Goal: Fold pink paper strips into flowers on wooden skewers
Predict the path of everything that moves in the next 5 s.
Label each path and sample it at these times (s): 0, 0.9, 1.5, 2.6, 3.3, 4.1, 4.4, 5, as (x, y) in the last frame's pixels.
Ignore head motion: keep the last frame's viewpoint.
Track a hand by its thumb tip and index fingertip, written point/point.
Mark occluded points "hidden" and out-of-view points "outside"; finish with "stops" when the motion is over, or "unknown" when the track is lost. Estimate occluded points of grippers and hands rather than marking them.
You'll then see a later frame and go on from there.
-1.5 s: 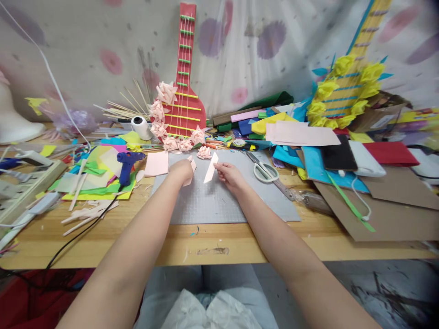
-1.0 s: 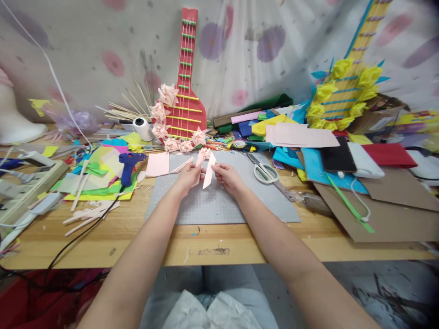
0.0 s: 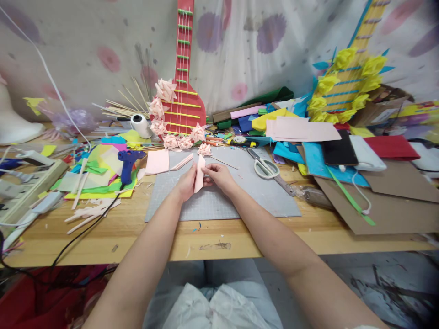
folded pink paper strip: (200, 174) (203, 169) (205, 170) (209, 171) (210, 172) (221, 157) stops
folded pink paper strip: (182, 163) (182, 163) (182, 163) (182, 163) (182, 163) (182, 163) (185, 161) (192, 159)
left hand: (197, 162)/(210, 168) (208, 169)/(210, 170) (210, 170)/(213, 176) (212, 173)/(216, 181) (213, 175)/(217, 182) (193, 159)/(198, 164) (181, 161)/(180, 160) (192, 164)/(185, 164)
right hand: (201, 169)/(204, 172) (207, 163)/(205, 165) (207, 163)/(208, 168) (207, 164)/(211, 168) (214, 155)/(213, 165) (222, 154)/(225, 160) stops

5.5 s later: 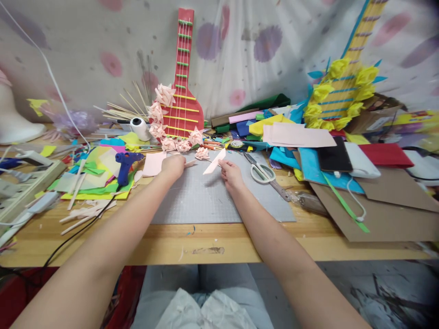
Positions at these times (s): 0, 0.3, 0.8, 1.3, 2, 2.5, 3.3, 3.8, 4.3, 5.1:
folded pink paper strip: (215, 162) (215, 162) (215, 162) (202, 173) (199, 174) (201, 167) (204, 172) (206, 171) (206, 172) (206, 179)
folded pink paper strip: (189, 164) (190, 163) (190, 164) (199, 162) hidden hidden hidden hidden hidden hidden
left hand: (187, 164)/(184, 167) (187, 164)/(183, 168) (188, 166)/(185, 168) (203, 165)/(202, 168) (196, 164)/(206, 171) (207, 172)/(207, 174) (210, 178)/(212, 170) (210, 181)/(213, 183) (209, 175)/(210, 179) (211, 180)/(210, 185)
right hand: (218, 159)/(221, 164) (218, 159)/(222, 164) (218, 160)/(221, 164) (206, 169)/(208, 172) (201, 170)/(203, 172) (202, 171)/(204, 175) (205, 169)/(206, 172) (206, 167)/(210, 171) (207, 166)/(212, 171) (210, 161)/(209, 169)

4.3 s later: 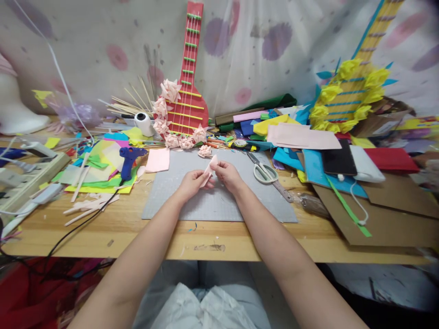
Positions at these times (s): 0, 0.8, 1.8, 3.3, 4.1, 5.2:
folded pink paper strip: (209, 170) (209, 176) (208, 170) (208, 169) (179, 155) (183, 155)
yellow and black utility knife: (244, 145) (244, 145) (244, 145) (244, 145) hidden (231, 152)
left hand: (212, 172)/(213, 176) (214, 178)/(213, 183) (209, 170)/(210, 175) (211, 175)/(213, 181) (186, 159)/(188, 162) (189, 160)/(192, 164)
right hand: (211, 164)/(215, 169) (214, 159)/(212, 167) (206, 166)/(209, 171) (205, 168)/(206, 175) (238, 147)/(239, 145) (231, 148)/(233, 149)

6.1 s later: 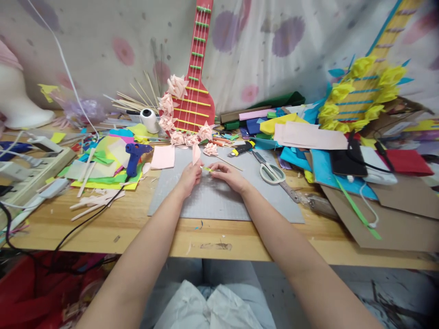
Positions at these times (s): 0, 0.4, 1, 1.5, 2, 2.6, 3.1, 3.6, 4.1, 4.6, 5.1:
folded pink paper strip: (196, 155) (198, 157) (199, 156) (199, 156) (206, 162) (207, 164) (207, 161) stops
thin yellow-green stick: (208, 170) (210, 168) (216, 167) (222, 167) (212, 169) hidden hidden hidden (212, 168) hidden hidden
left hand: (202, 158)/(203, 165) (208, 165)/(203, 169) unknown
right hand: (212, 174)/(213, 174) (213, 174)/(217, 174) (215, 172)/(209, 168) (214, 166)/(214, 169) (212, 168)/(213, 173) (211, 170)/(214, 174) (212, 168)/(213, 175) (209, 169)/(212, 173) (214, 167)/(215, 171) (211, 165)/(213, 174) (210, 166)/(213, 173)

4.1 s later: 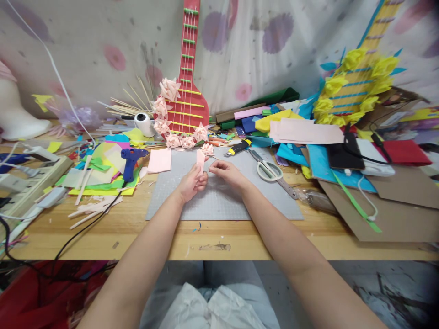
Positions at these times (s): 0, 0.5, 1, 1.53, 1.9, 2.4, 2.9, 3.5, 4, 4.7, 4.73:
folded pink paper strip: (200, 162) (203, 164) (203, 163) (204, 165) (205, 172) (202, 172) (203, 172) (205, 175) stops
thin yellow-green stick: (208, 169) hidden hidden hidden hidden hidden hidden hidden hidden (222, 178) (221, 178)
left hand: (203, 164)/(209, 158) (199, 161)/(212, 161) (206, 165)/(211, 160) (204, 164)/(214, 165) (204, 163)/(204, 167) (205, 167)/(202, 171) (204, 167)/(200, 171) (207, 170)/(202, 173) (209, 169)/(204, 173) (210, 168)/(207, 171) (210, 168)/(207, 171)

